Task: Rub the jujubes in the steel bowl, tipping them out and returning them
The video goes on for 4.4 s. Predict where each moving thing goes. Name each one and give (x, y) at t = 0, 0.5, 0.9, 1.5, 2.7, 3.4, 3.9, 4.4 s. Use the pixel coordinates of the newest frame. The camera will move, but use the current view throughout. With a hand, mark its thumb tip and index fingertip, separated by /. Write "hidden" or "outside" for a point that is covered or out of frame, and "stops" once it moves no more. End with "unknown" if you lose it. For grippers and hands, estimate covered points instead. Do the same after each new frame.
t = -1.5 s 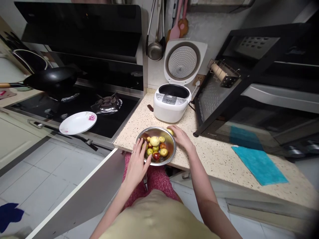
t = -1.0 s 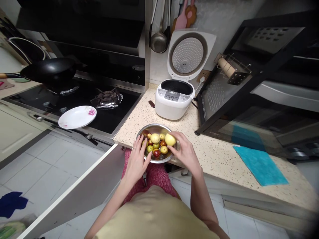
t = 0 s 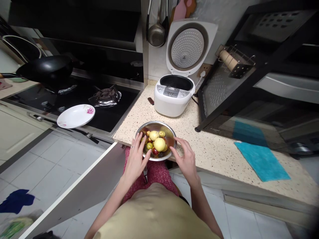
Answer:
steel bowl: (156, 141) (156, 141) (157, 141) (180, 134) (193, 126) (196, 126) (207, 132) (149, 138)
large yellow oval fruit: (159, 144) (159, 144) (160, 144) (170, 136) (172, 136) (172, 137) (169, 137) (169, 137)
pale yellow oval fruit: (154, 135) (154, 135) (154, 135) (171, 128) (173, 125) (164, 120) stops
left hand: (150, 150)/(148, 135) (154, 146)/(151, 130) (160, 143)/(157, 128) (175, 138)/(169, 122) (183, 141)/(173, 121) (183, 143)/(176, 123) (180, 145)/(173, 125) (137, 143)/(133, 133)
right hand: (172, 147)/(172, 138) (173, 145)/(175, 137) (173, 142)/(175, 149) (192, 132)/(196, 142) (203, 119)/(208, 124) (202, 117)/(207, 121) (223, 130)/(233, 141) (171, 134)/(171, 141)

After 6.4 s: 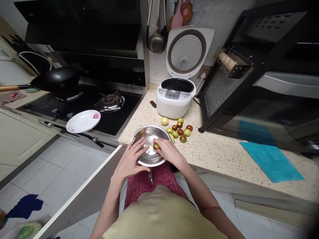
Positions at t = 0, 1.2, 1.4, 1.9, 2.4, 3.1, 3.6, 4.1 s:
brownish yellow jujube: (183, 138) (183, 140) (183, 143) (165, 141) (158, 145) stops
red jujube: (189, 127) (189, 127) (189, 127) (189, 127) (189, 127) (191, 127) (196, 132) (195, 135)
left hand: (152, 172)/(152, 147) (152, 172)/(152, 149) (153, 172)/(153, 150) (153, 170)/(153, 150) (154, 171)/(154, 151) (153, 166)/(156, 151) (153, 166)/(155, 150) (154, 168)/(155, 150)
right hand: (157, 150)/(153, 146) (184, 142)/(180, 138) (183, 144)/(180, 141) (166, 143)/(161, 138) (162, 147)/(156, 146) (194, 133)/(187, 126) (198, 137)/(193, 128) (192, 137)/(192, 131)

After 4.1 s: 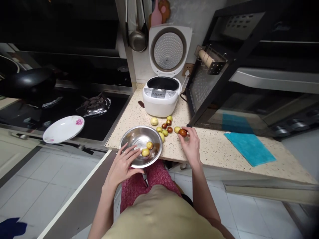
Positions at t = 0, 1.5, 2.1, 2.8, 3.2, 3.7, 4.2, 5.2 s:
steel bowl: (142, 147) (139, 145) (142, 145) (160, 148) (160, 149) (161, 149) (160, 147) (176, 153)
large yellow oval fruit: (162, 137) (160, 137) (165, 136) (189, 140) (194, 138) stops
red jujube: (182, 132) (186, 150) stops
yellow-green jujube: (177, 129) (177, 129) (177, 129) (177, 129) (179, 129) (183, 126) (167, 142) (192, 150)
left hand: (145, 170)/(145, 151) (141, 167)/(140, 148) (135, 152)/(136, 141) (150, 146)/(155, 137) (177, 130)/(181, 131) (180, 129)/(186, 128) (163, 145)/(170, 143) (163, 128)/(166, 127)
right hand: (180, 134)/(180, 128) (163, 141)/(157, 130) (165, 139)/(160, 130) (186, 142)/(188, 132) (178, 152)/(174, 144) (175, 158)/(168, 154) (174, 158)/(167, 155) (197, 159)/(192, 163)

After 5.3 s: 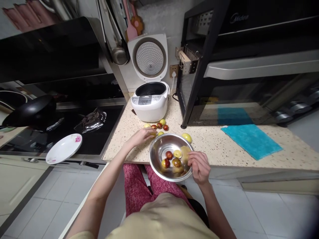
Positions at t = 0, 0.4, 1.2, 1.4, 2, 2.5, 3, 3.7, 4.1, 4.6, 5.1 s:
steel bowl: (171, 157) (172, 156) (170, 156) (167, 156) (163, 157) (163, 157) (163, 157) (163, 157) (158, 158) (142, 157) (141, 158)
green jujube: (154, 135) (152, 137) (159, 152) (156, 154) (124, 158) stops
red-brown jujube: (154, 127) (154, 127) (154, 127) (154, 127) (154, 127) (154, 126) (154, 139) (153, 150) (125, 152) stops
left hand: (155, 136)/(159, 134) (153, 140)/(156, 136) (158, 154)/(163, 154) (154, 155)/(159, 156) (153, 140)/(157, 138) (155, 128)/(159, 126) (156, 140)/(160, 135) (157, 149)/(160, 148) (150, 155)/(153, 145) (133, 156)/(135, 147) (130, 160)/(127, 145)
right hand: (194, 161)/(188, 167) (191, 162)/(186, 168) (188, 165)/(180, 165) (185, 167)/(175, 165) (182, 167)/(173, 167) (182, 167)/(173, 167) (181, 166)/(172, 167) (180, 166)/(172, 167) (173, 166)/(166, 167) (168, 145)/(162, 142) (165, 139)/(156, 134)

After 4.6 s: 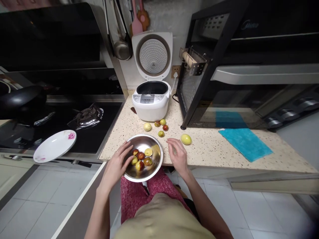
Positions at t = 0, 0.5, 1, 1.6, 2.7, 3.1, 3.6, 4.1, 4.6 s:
steel bowl: (142, 157) (142, 158) (149, 156) (154, 155) stops
green jujube: (161, 133) (161, 133) (165, 133) (153, 145) (150, 147) stops
dark red jujube: (165, 127) (165, 127) (165, 127) (165, 127) (165, 127) (162, 136) (156, 145) stops
left hand: (133, 155)/(135, 146) (131, 160)/(127, 145) (141, 158)/(137, 143) (146, 157)/(142, 143) (145, 157)/(142, 143) (146, 157)/(142, 144) (145, 157)/(142, 144) (146, 150)/(148, 138) unknown
right hand: (170, 146)/(164, 142) (165, 139)/(157, 134) (165, 136)/(160, 131) (154, 147)/(149, 146) (165, 130)/(162, 126) (162, 139)/(158, 135) (161, 146)/(155, 147) (161, 158)/(157, 160) (165, 164)/(160, 165)

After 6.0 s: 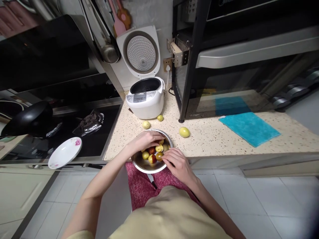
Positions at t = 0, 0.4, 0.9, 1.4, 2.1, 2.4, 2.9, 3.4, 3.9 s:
large yellow oval fruit: (184, 132) (184, 132) (184, 132) (184, 132) (184, 132) (184, 132) (184, 132) (181, 133) (156, 149)
yellow-green jujube: (160, 118) (161, 118) (158, 126) (154, 136) (152, 138) (151, 139) stops
left hand: (161, 144)/(165, 140) (159, 123)/(164, 120) (163, 120)/(165, 122) (154, 137)/(158, 137) (151, 144)/(156, 138) (151, 145)/(156, 140) (142, 153)/(146, 142) (144, 163)/(147, 152) (147, 164)/(150, 155)
right hand: (164, 158)/(160, 161) (164, 158)/(161, 161) (165, 159)/(161, 162) (164, 157)/(160, 162) (160, 152)/(155, 143) (159, 152)/(154, 142) (183, 136)/(182, 127) (178, 135)/(179, 127) (155, 153)/(150, 143)

